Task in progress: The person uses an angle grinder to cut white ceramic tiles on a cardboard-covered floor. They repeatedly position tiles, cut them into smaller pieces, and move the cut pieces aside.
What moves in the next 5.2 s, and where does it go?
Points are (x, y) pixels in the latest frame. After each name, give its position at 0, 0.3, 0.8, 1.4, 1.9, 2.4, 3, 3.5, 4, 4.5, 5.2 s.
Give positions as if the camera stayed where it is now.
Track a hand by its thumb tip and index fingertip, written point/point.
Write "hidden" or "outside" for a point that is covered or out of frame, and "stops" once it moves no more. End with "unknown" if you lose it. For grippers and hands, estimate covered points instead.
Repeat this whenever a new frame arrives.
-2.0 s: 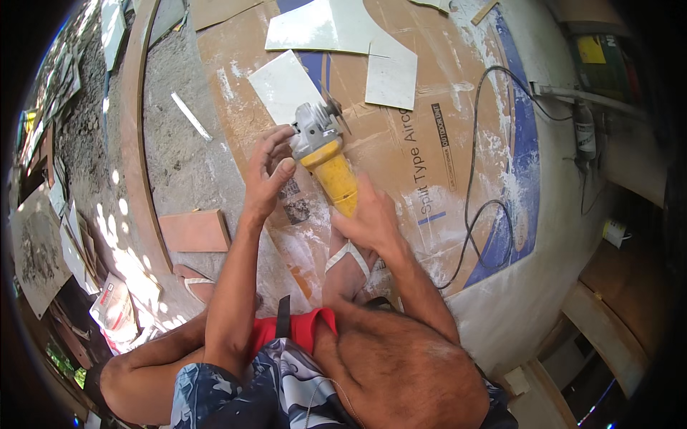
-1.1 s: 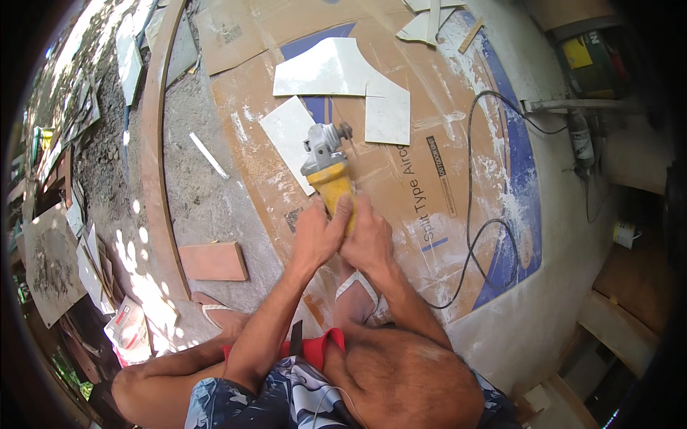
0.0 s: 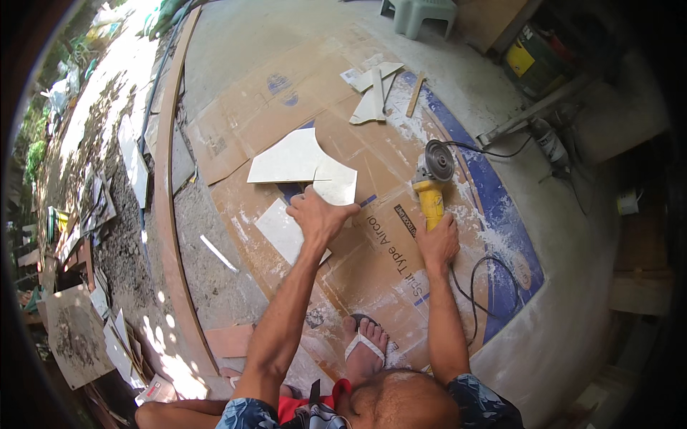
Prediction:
notched white tile with curved edge: (306, 163) (334, 83) (327, 89) (330, 99) (367, 67) (367, 67) (368, 62) (353, 69) (346, 107) (385, 95) (386, 79)
left hand: (356, 211)/(314, 195) (347, 156)/(323, 112) (331, 171)/(320, 119) (332, 178)/(320, 128) (320, 160)/(294, 112) (328, 120)/(314, 112) (347, 93)/(342, 91) (303, 151)/(294, 143) (290, 182)/(288, 174) (355, 118)/(354, 117) (318, 248)/(269, 215)

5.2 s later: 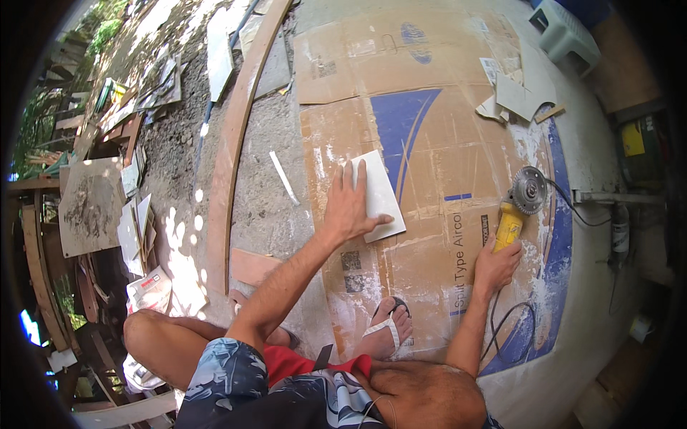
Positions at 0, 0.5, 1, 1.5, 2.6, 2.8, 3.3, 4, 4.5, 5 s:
yellow angle grinder: (512, 214) (526, 212) (532, 209) (543, 206) (534, 227) (529, 229) (526, 211) (508, 215) (512, 214) (516, 214)
small rectangular white tile: (372, 197) (360, 190) (187, 279) (199, 280) (180, 284) (180, 284) (180, 284) hidden hidden hidden
large white tile with angled corners: (129, 231) (129, 231) (129, 231) (129, 231) (132, 231) (126, 232) (111, 147) (392, 227) (394, 189) (399, 185)
left hand: (391, 218)/(357, 163) (399, 202)/(355, 165) (205, 269)/(186, 276) (220, 273)/(201, 273) (144, 240)/(151, 240) (134, 238)/(140, 239) (92, 160)/(101, 158) (326, 210)/(335, 218) (337, 144)/(327, 130) (354, 182)/(336, 165)
right hand: (494, 236)/(516, 244) (505, 235)/(527, 239) (510, 230)/(533, 238) (518, 229)/(537, 236) (505, 236)/(528, 236) (505, 236)/(528, 236) (521, 241)/(546, 238) (484, 236)/(516, 233) (486, 239)/(515, 242) (496, 240)/(517, 239)

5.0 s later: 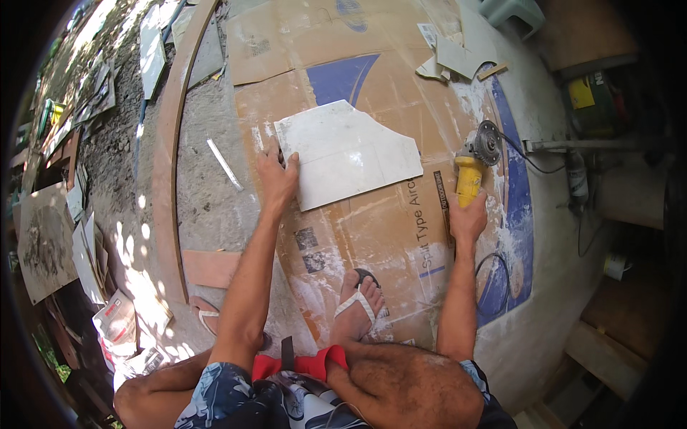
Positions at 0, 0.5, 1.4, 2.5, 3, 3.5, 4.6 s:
yellow angle grinder: (470, 168) (349, 191) (358, 186) (356, 167) stops
left hand: (298, 156)/(278, 141) (321, 194)/(356, 186) (327, 171)/(361, 180) (356, 167)/(340, 153) stops
right hand: (453, 196)/(475, 193) (340, 248)/(349, 209) (348, 231)/(369, 206) (350, 210)/(370, 192) stops

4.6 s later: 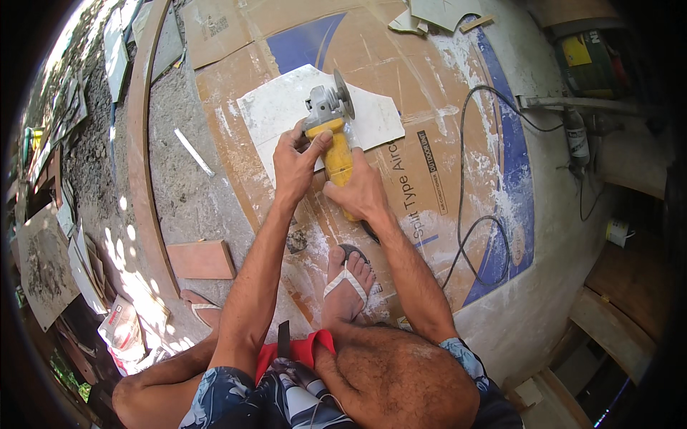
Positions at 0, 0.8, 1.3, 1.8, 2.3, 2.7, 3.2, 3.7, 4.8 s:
yellow angle grinder: (331, 134) (332, 139) (334, 143) (338, 149) (340, 154) (342, 159) (344, 165) (346, 170) (351, 180)
left hand: (328, 134)/(313, 123) (331, 139)/(311, 128) (334, 145)/(312, 132) (336, 150)/(315, 135) (340, 155)/(316, 140) (340, 161)/(319, 145) (341, 167)/(322, 148) (344, 172)/(323, 151) (347, 188)/(328, 164)
right hand: (329, 184)/(350, 162) (332, 189)/(351, 166) (335, 193)/(353, 170) (337, 198)/(356, 177) (339, 202)/(358, 180) (341, 206)/(360, 184) (343, 211)/(362, 191) (345, 216)/(364, 195) (350, 228)/(367, 205)

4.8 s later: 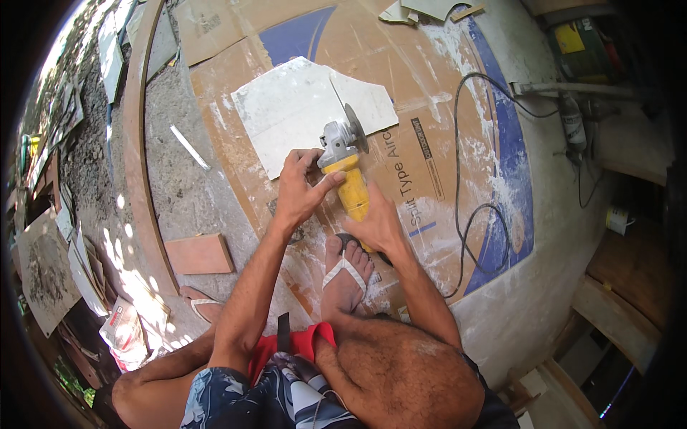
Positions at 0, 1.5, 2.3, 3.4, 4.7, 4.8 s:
yellow angle grinder: (346, 169) (421, 177) (314, 93) stops
large white tile with angled corners: (307, 110) (357, 126) stops
left hand: (342, 176)/(322, 154) (323, 86)/(313, 62) (310, 92)/(308, 97) stops
right hand: (346, 217)/(363, 194) (399, 223)/(418, 202) (319, 145)/(338, 125) stops

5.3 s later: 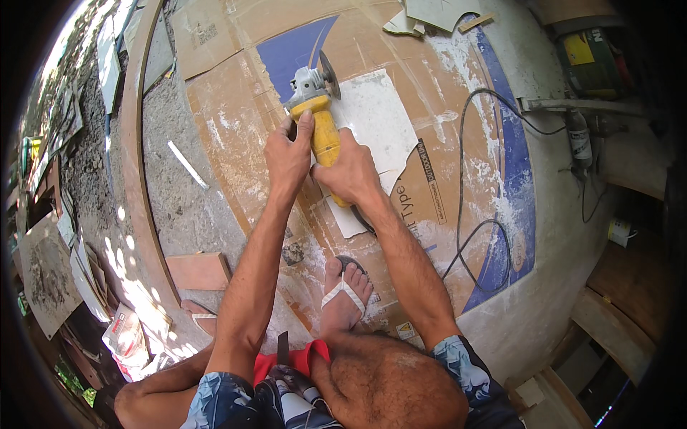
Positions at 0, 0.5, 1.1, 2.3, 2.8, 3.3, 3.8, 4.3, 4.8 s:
yellow angle grinder: (316, 113) (317, 116) (319, 122) (326, 141) (327, 143) (330, 147) (333, 153) (336, 159) (338, 164)
left hand: (307, 112)/(307, 118) (310, 116)/(310, 124) (313, 121)/(311, 128) (320, 142)/(316, 148) (323, 142)/(318, 152) (326, 148)/(320, 154) (328, 154)/(323, 159) (331, 159)/(325, 166) (332, 165)/(328, 171)
right hand: (318, 170)/(339, 149) (320, 174)/(341, 152) (324, 178)/(343, 158) (329, 195)/(350, 172) (331, 196)/(352, 175) (333, 201)/(354, 179) (336, 208)/(358, 185) (339, 212)/(359, 190) (340, 217)/(360, 193)

